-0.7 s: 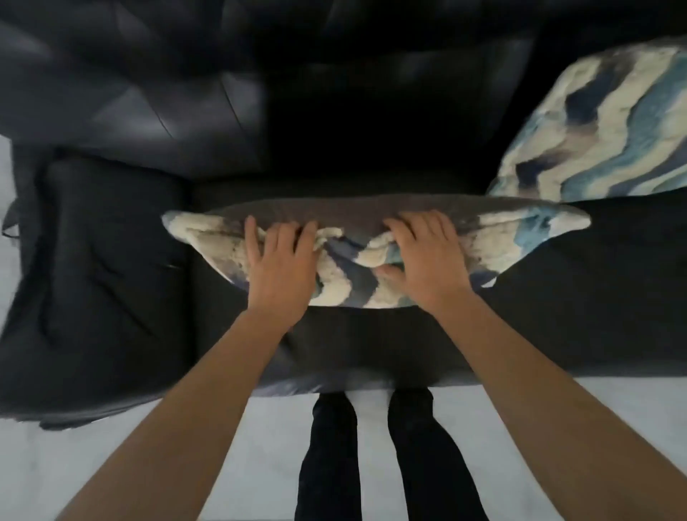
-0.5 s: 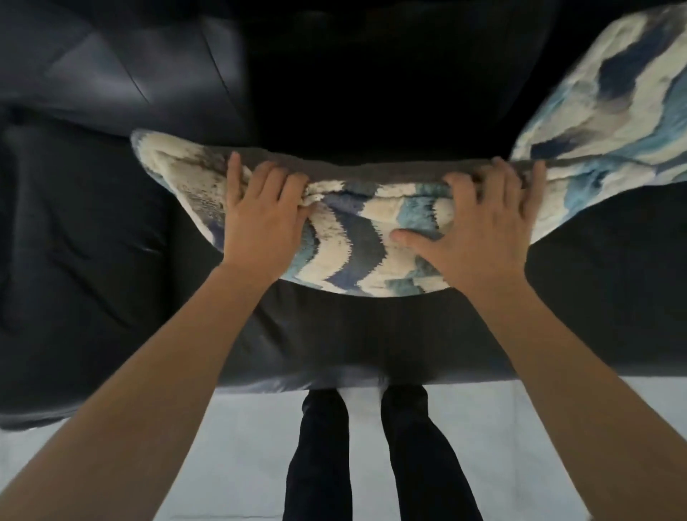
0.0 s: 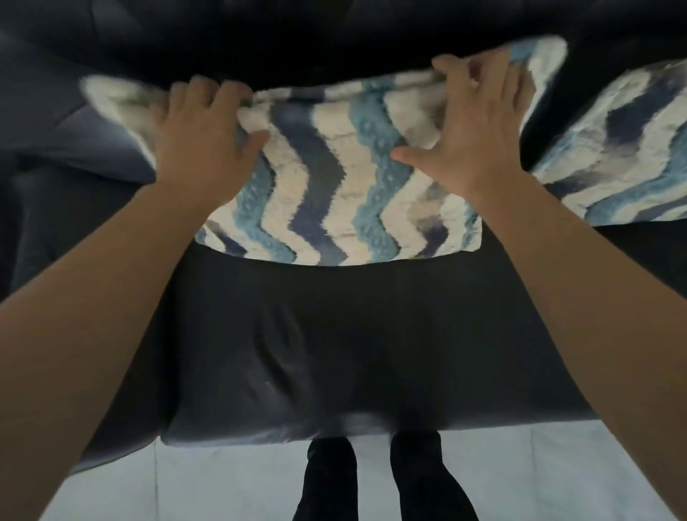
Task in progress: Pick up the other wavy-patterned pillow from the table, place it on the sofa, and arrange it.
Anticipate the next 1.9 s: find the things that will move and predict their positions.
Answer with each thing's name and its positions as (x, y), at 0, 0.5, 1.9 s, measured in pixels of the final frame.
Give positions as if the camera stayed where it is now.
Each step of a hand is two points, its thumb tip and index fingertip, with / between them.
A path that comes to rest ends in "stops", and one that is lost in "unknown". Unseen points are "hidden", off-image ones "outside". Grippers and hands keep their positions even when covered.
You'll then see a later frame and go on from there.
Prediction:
wavy-patterned blue and cream pillow: (335, 172) (330, 166) (327, 143)
left hand: (263, 129)/(234, 93) (254, 152)/(246, 118) (318, 222)/(243, 201)
right hand: (392, 149)/(443, 68) (406, 140)/(448, 132) (380, 202)/(450, 189)

